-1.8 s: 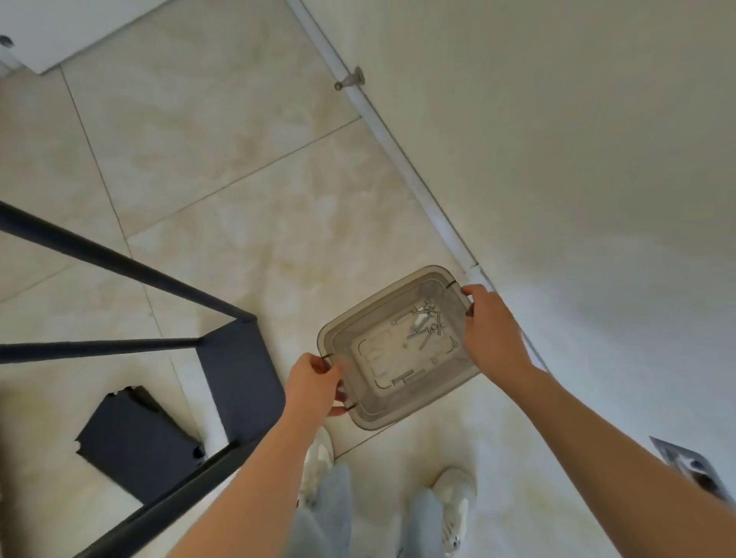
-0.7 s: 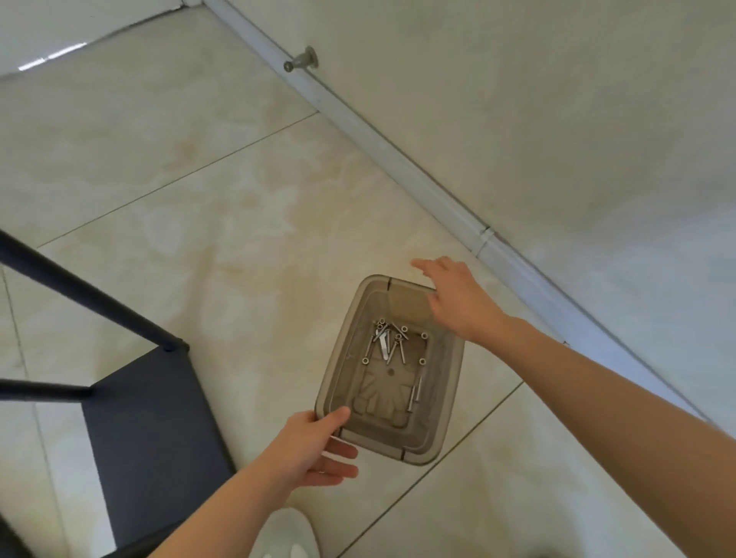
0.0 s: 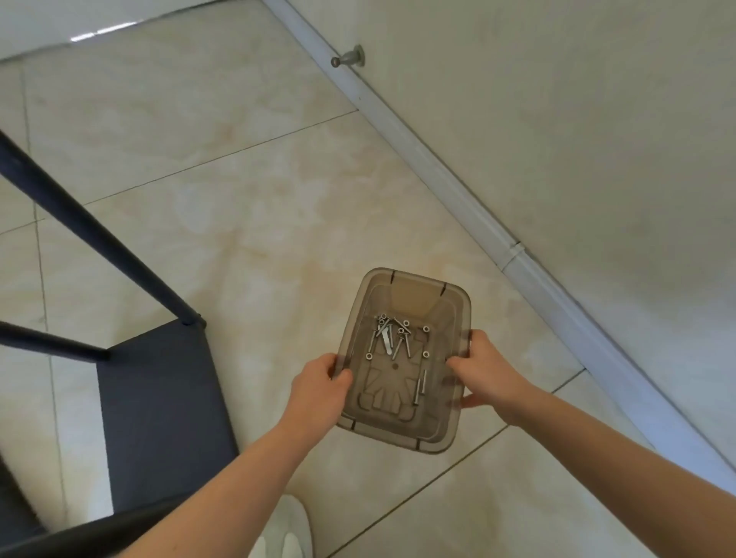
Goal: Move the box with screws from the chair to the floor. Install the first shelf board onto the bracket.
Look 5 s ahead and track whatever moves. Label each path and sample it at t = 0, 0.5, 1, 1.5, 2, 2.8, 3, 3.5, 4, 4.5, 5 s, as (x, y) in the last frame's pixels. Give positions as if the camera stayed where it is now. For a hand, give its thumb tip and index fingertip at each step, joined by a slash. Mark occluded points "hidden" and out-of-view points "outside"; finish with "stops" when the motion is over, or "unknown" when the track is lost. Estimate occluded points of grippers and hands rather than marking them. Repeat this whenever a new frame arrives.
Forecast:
translucent brown plastic box of screws: (400, 360) (383, 338) (382, 350) stops
black four-post rack frame: (163, 414) (163, 414) (163, 414) (163, 414) (163, 414) (142, 432) (141, 442) (160, 460) (179, 421) (145, 452) (167, 438)
left hand: (343, 371)/(353, 374) (336, 361)/(343, 360) (298, 412)/(291, 383) outside outside outside outside outside outside unknown
right hand: (448, 362)/(450, 338) (429, 325)/(429, 308) (470, 318)/(465, 300) (365, 375)/(344, 334) outside outside unknown

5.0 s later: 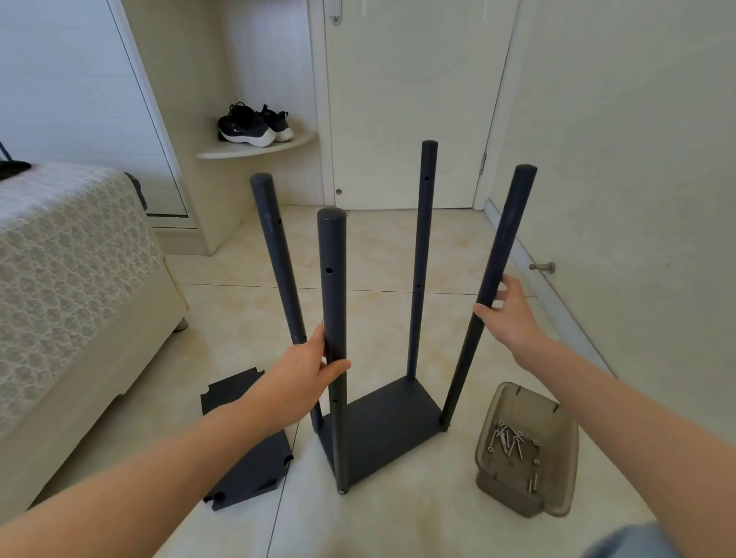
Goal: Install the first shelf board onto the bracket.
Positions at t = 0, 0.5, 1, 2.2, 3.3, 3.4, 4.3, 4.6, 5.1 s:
black notched shelf board: (246, 451) (246, 451) (246, 451) (246, 451) (239, 428) (237, 428) (191, 384) (213, 390) (326, 403)
left hand: (348, 356)/(340, 331) (310, 330)/(307, 316) (300, 326)/(294, 311) (176, 430)/(182, 434) (211, 480)/(203, 472) (208, 476)/(200, 470) (133, 399)/(141, 398) (100, 362)/(101, 367) (187, 362)/(199, 383)
right hand: (476, 304)/(495, 277) (488, 319)/(494, 305) (481, 330)/(490, 305) (342, 437)/(348, 449) (264, 464)/(273, 471) (261, 461)/(268, 464) (236, 409)/(244, 404) (290, 412)/(290, 407) (456, 400)/(445, 399)

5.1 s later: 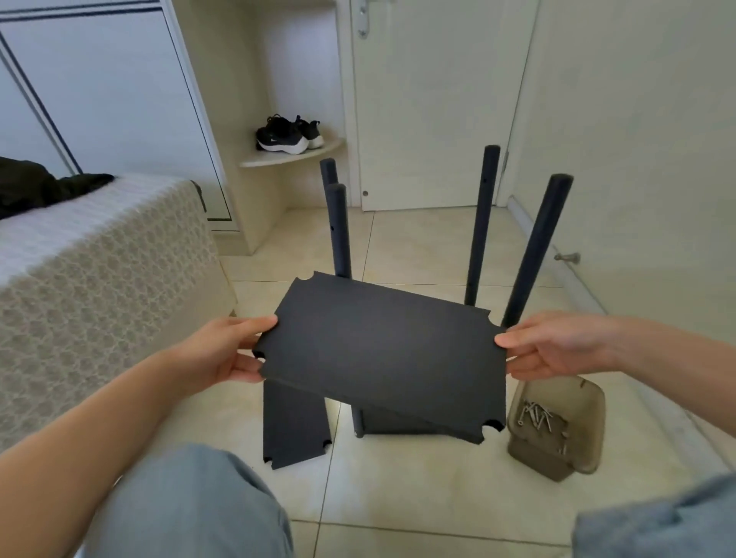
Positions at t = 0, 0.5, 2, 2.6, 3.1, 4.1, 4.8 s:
black notched shelf board: (385, 353) (466, 315) (426, 151) (441, 158) (441, 176) (431, 207) (430, 217)
left hand: (278, 319)/(284, 338) (356, 313)/(356, 311) (324, 159)/(329, 159) (343, 152)/(351, 161) (337, 176)/(340, 169) (330, 205)/(342, 213) (343, 202)/(346, 209)
right hand: (493, 346)/(483, 352) (578, 282)/(562, 288) (530, 137)/(517, 142) (543, 150)/(528, 149) (539, 160)/(524, 161) (525, 201)/(514, 193) (521, 203)/(513, 201)

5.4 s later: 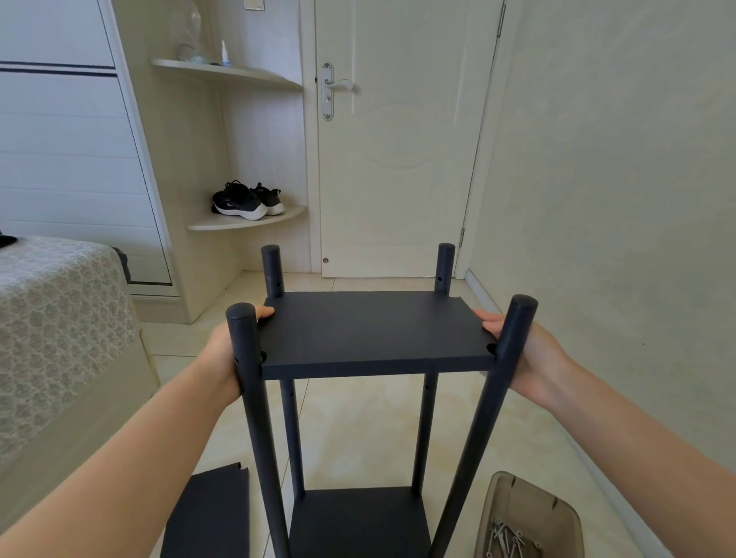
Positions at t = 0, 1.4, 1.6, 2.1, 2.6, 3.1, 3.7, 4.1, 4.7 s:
black four-post rack frame: (359, 526) (359, 526) (359, 526) (359, 526) (359, 526) (355, 530) (354, 532) (372, 530) (405, 547)
black notched shelf board: (375, 331) (370, 377) (369, 390) (366, 421) (364, 434) (364, 439) (360, 430) (360, 416) (367, 406)
left hand: (274, 307)/(277, 322) (267, 374)/(273, 366) (267, 390)/(276, 385) (263, 419)/(279, 406) (268, 434)/(279, 421) (272, 430)/(274, 428) (227, 458)/(247, 464) (369, 477)/(350, 453) (436, 482)/(394, 417)
right hand: (484, 328)/(470, 316) (482, 370)/(460, 364) (479, 379)/(456, 374) (472, 407)/(452, 405) (450, 428)/(452, 433) (455, 445)/(449, 437) (460, 438)/(451, 437) (453, 440)/(433, 435) (442, 445)/(430, 443)

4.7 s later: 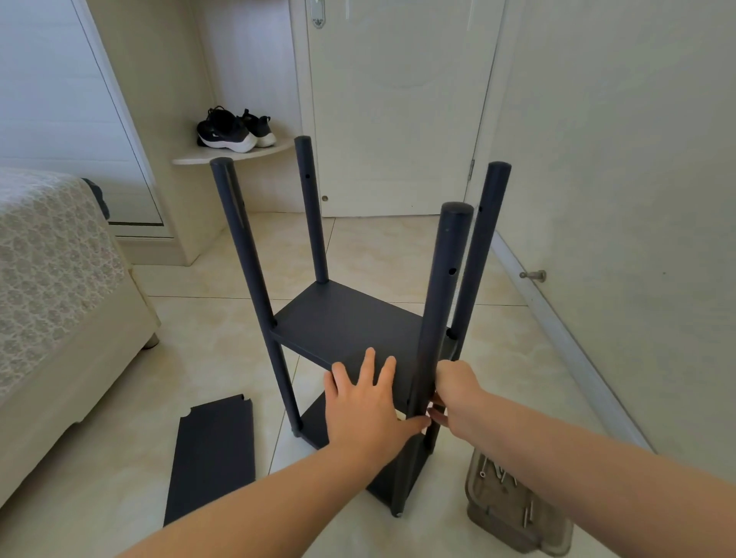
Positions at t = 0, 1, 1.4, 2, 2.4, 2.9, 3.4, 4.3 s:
black four-post rack frame: (391, 472) (385, 463) (383, 465) (380, 457) (380, 457) (380, 457) (380, 457) (368, 464)
left hand: (430, 410)/(388, 348) (399, 424)/(374, 356) (390, 427)/(364, 355) (360, 371)/(357, 371) (364, 368)/(356, 359) (359, 371)/(354, 362) (361, 372)/(355, 358) (368, 383)/(360, 358)
right hand: (438, 375)/(425, 373) (416, 395)/(413, 386) (418, 399)/(417, 382) (416, 401)/(412, 384) (419, 398)/(408, 382) (409, 388)/(408, 381) (408, 388)/(405, 380) (380, 443)/(384, 438)

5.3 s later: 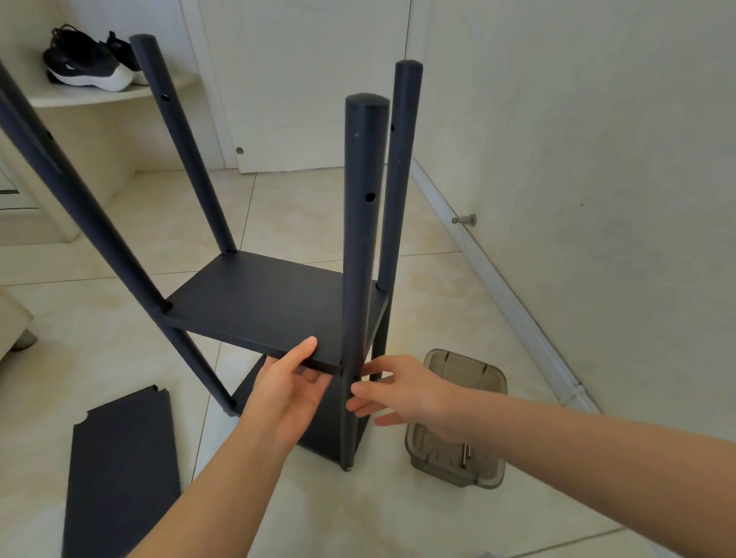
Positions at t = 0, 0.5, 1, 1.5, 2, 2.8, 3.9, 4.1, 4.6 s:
translucent brown plastic box of screws: (457, 428) (457, 428) (461, 422) (442, 447) (439, 454) stops
right hand: (351, 386)/(353, 374) (431, 439)/(432, 429) (431, 470)/(417, 458) (431, 466)/(412, 466) (434, 441)/(424, 433) (439, 436)/(430, 428) (361, 402)/(364, 409) (361, 393)/(366, 401) (344, 385)/(362, 388)

